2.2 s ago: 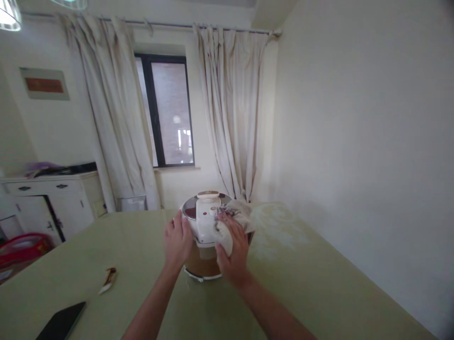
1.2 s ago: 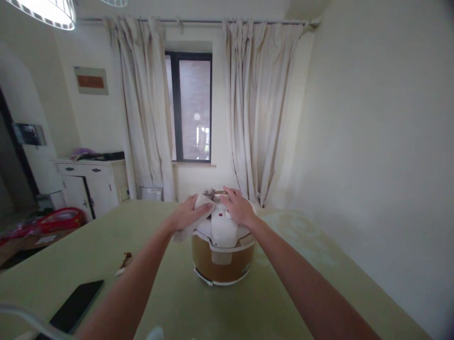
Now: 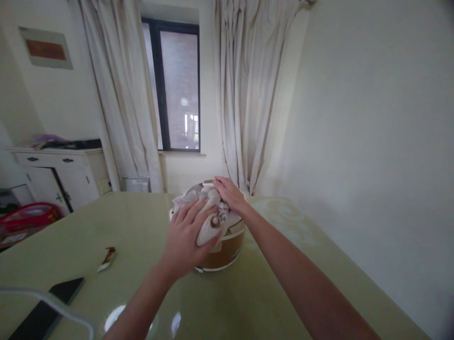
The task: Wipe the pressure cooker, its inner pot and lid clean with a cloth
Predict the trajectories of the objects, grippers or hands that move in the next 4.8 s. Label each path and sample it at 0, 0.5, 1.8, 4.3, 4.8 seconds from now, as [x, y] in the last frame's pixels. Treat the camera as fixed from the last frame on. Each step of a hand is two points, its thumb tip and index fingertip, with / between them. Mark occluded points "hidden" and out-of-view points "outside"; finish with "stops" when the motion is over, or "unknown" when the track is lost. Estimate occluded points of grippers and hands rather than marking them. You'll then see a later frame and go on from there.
beige patterned cloth: [202, 208] [183, 248] [196, 206] [233, 254] [166, 237]
left hand: [215, 231]/[215, 208] [177, 232]/[179, 229] [211, 186]/[203, 192] [246, 268]/[251, 261] [190, 261]/[194, 238]

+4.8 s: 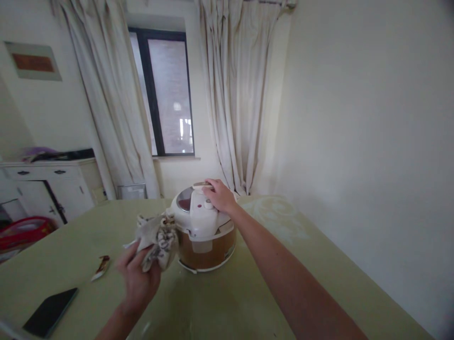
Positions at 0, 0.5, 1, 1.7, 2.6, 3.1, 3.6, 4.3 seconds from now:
beige patterned cloth: [157, 240] [189, 200] [184, 196] [182, 205] [217, 198] [216, 198] [195, 185] hidden
left hand: [182, 262]/[186, 239] [197, 184]/[196, 184] [197, 193]/[193, 190] [192, 194]/[187, 197] [225, 205]/[220, 199] [227, 196]/[218, 194] [212, 172]/[209, 181] unknown
right hand: [203, 187]/[204, 180] [208, 181]/[205, 185] [201, 176]/[205, 184] [203, 180]/[200, 184] [215, 173]/[211, 175] [213, 174]/[211, 186] [214, 179]/[213, 179] [214, 178]/[216, 171]

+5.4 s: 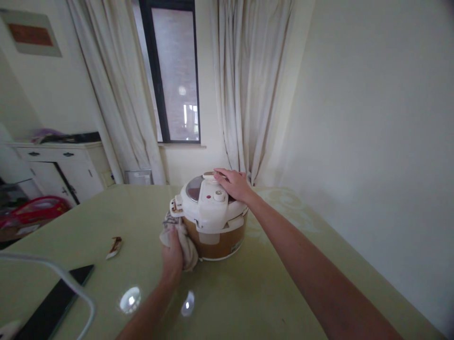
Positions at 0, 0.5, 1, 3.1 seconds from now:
beige patterned cloth: [180, 244] [238, 247] [240, 244] [188, 229]
left hand: [180, 234]/[187, 229] [252, 260]/[259, 248] [255, 261]/[258, 253] [200, 232]/[190, 221]

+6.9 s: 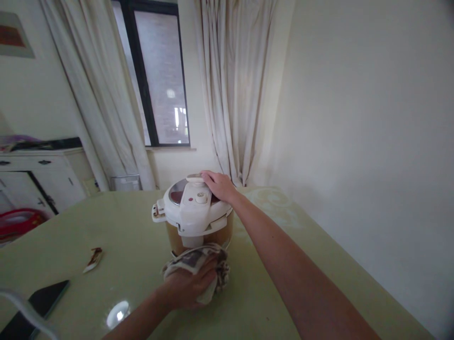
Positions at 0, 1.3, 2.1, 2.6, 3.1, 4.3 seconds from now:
beige patterned cloth: [200, 266] [168, 245] [171, 252] [172, 253] [172, 254] [171, 248]
white and gold pressure cooker: [198, 220] [197, 224] [203, 219] [202, 219] [203, 219] [217, 233]
left hand: [205, 300]/[217, 269] [160, 236]/[166, 236] [162, 244]/[168, 242] unknown
right hand: [202, 175]/[198, 175] [179, 185]/[195, 175] [146, 217]/[152, 207] [152, 214]/[154, 210] [151, 216]/[154, 212] [194, 279]/[178, 266]

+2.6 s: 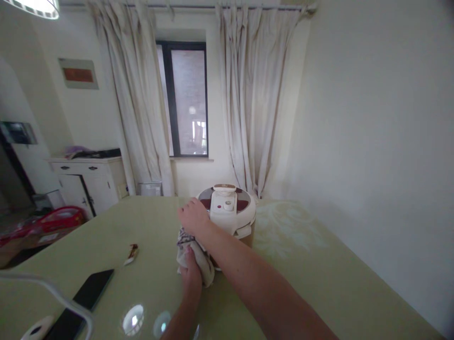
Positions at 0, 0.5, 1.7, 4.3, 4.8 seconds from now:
beige patterned cloth: [196, 256] [197, 257] [198, 251] hidden [219, 313]
white and gold pressure cooker: [225, 227] [226, 227] [241, 240] stops
right hand: [182, 217]/[183, 214] [182, 219]/[184, 216] [225, 278]/[211, 265] [257, 202]/[253, 199] [247, 319]/[248, 274]

